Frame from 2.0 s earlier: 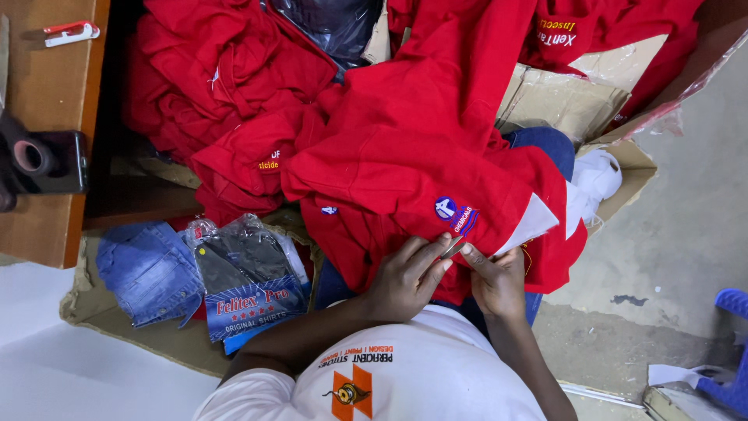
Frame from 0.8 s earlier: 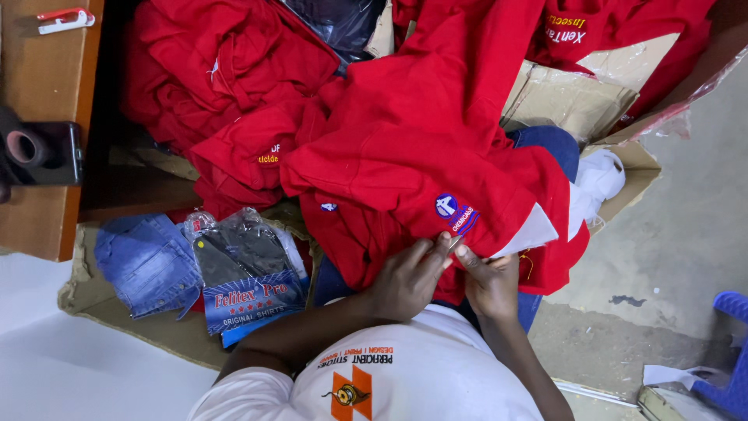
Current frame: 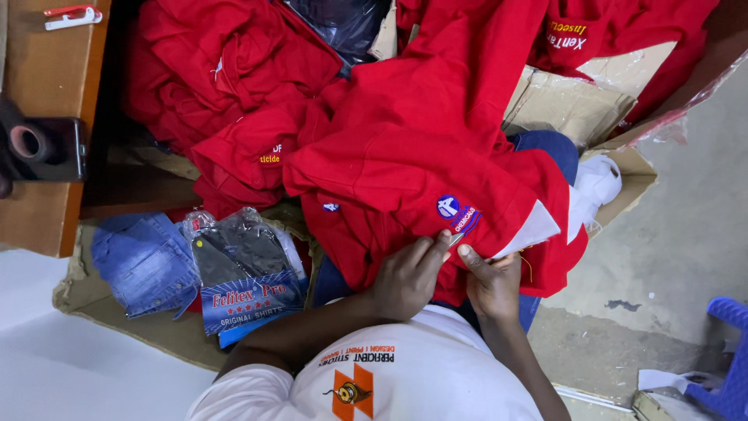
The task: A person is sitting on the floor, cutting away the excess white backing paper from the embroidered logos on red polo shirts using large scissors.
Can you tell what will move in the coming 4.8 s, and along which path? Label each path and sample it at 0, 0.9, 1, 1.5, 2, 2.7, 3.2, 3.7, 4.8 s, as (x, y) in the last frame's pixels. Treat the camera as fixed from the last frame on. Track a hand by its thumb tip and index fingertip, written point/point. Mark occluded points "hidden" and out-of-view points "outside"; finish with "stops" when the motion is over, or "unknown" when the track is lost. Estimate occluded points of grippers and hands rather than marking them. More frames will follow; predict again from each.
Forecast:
small metal thread snips: (453, 240) (415, 191) (403, 198) (340, 188) (427, 176) (391, 170) (365, 165) (379, 216) (400, 211)
red polo shirt: (430, 163) (433, 178) (434, 178) (441, 166) (438, 180) (426, 177) (398, 279) stops
red polo shirt: (604, 29) (604, 29) (604, 29) (604, 29) (604, 29) outside (518, 125) (490, 181) (426, 178)
left hand: (449, 256)/(452, 235) (430, 183)/(437, 162) (423, 188)/(432, 189) (366, 203)/(372, 209) (421, 163)/(424, 147) (431, 160)/(440, 162) (380, 143)/(399, 143) (393, 206)/(412, 187) (431, 205)/(430, 172)
right hand: (455, 242)/(482, 208) (477, 261)/(471, 225) (524, 222)/(526, 201) (452, 160)/(479, 122) (492, 228)/(494, 220) (568, 8)/(572, 11) (422, 197)/(418, 197) (416, 227)/(425, 214) (459, 241)/(493, 209)

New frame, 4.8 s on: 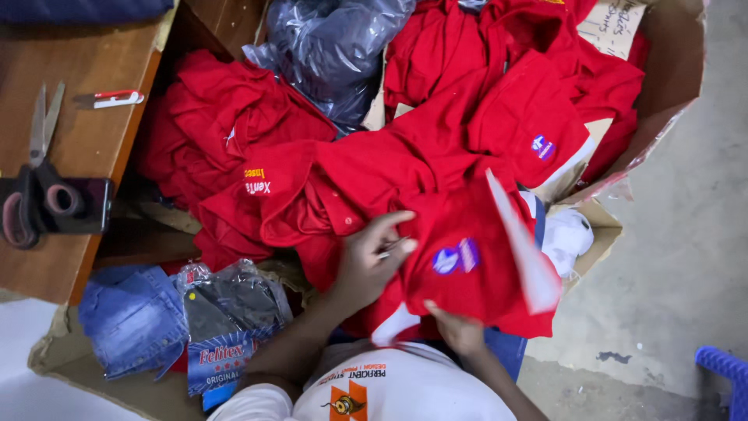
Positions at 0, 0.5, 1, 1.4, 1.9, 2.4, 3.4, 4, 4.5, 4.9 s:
small metal thread snips: (387, 250) (413, 268) (368, 246) (392, 270) (419, 283) (419, 281) (421, 274) stops
red polo shirt: (403, 216) (372, 256) (382, 223) (364, 256) (369, 227) (376, 224) (381, 222) stops
left hand: (413, 244)/(411, 216) (422, 269)/(435, 252) (381, 253)/(379, 220) (397, 278)/(395, 232) (418, 290)/(418, 269) (413, 289)/(417, 271) (416, 283)/(423, 272) (412, 284)/(418, 268) (414, 287)/(420, 271) (409, 281)/(415, 263)
right hand: (441, 278)/(470, 248) (553, 262)/(540, 253) (519, 312)/(525, 279) (447, 278)/(452, 252) (443, 261)/(455, 240) (447, 261)/(459, 243) stops

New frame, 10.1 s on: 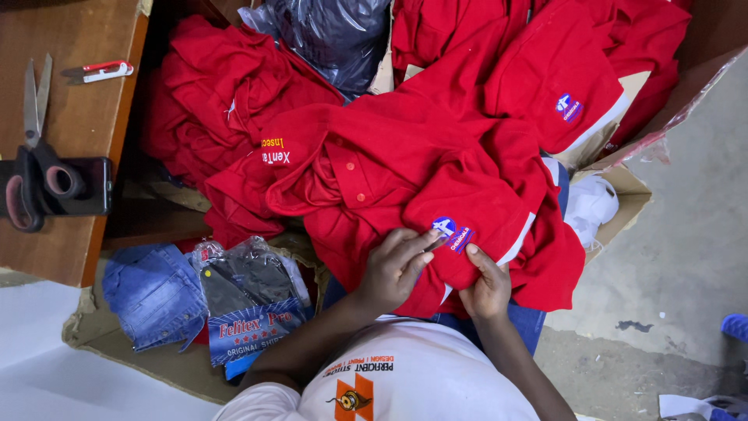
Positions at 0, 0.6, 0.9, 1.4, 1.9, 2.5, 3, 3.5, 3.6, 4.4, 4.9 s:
small metal thread snips: (435, 243) (436, 242) (435, 242) (437, 240) (406, 261) (423, 285) (424, 259) (426, 237) (426, 233) (437, 238) (421, 244)
left hand: (429, 253)/(437, 233) (430, 251)/(440, 239) (428, 252)/(438, 241) (432, 250)/(442, 239) (439, 268)/(436, 234) (447, 291)/(463, 280) (410, 225)/(406, 197) (427, 235)/(419, 197) (429, 244)/(426, 207) (431, 249)/(437, 234) (427, 249)/(428, 229)

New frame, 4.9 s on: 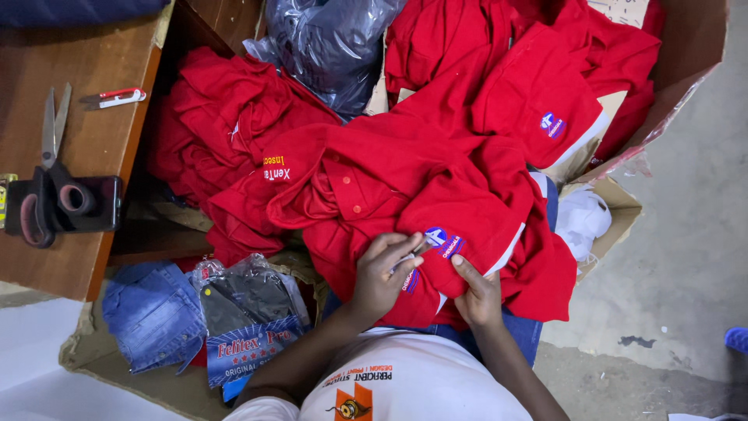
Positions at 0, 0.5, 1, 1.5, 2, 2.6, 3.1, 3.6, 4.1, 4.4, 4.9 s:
small metal thread snips: (415, 251) (424, 263) (379, 290) (435, 219) (432, 223) hidden hidden (396, 249) (391, 257) (432, 285) (424, 282)
red polo shirt: (402, 199) (403, 200) (407, 207) (393, 197) (392, 198) (309, 184) stops
red polo shirt: (541, 78) (541, 78) (541, 78) (541, 78) (562, 56) (482, 159) (466, 175) (465, 169) (463, 168) stops
left hand: (421, 257)/(421, 237) (422, 268)/(424, 254) (411, 296)/(416, 265) (439, 220)/(451, 207) (439, 216)/(450, 204) (373, 214)/(366, 191) (366, 260)/(370, 230) (404, 256)/(404, 228) (403, 266)/(403, 232) (428, 293)/(434, 268) (424, 292)/(421, 273)
right hand: (456, 257)/(469, 230) (451, 264)/(465, 236) (437, 291)/(441, 255) (543, 168)/(548, 174) (560, 105)/(563, 91) (469, 265)/(457, 242) (471, 273)/(485, 252) (439, 293)/(462, 261) (455, 250)/(456, 235) (453, 246)/(457, 232) (440, 249)/(451, 235)

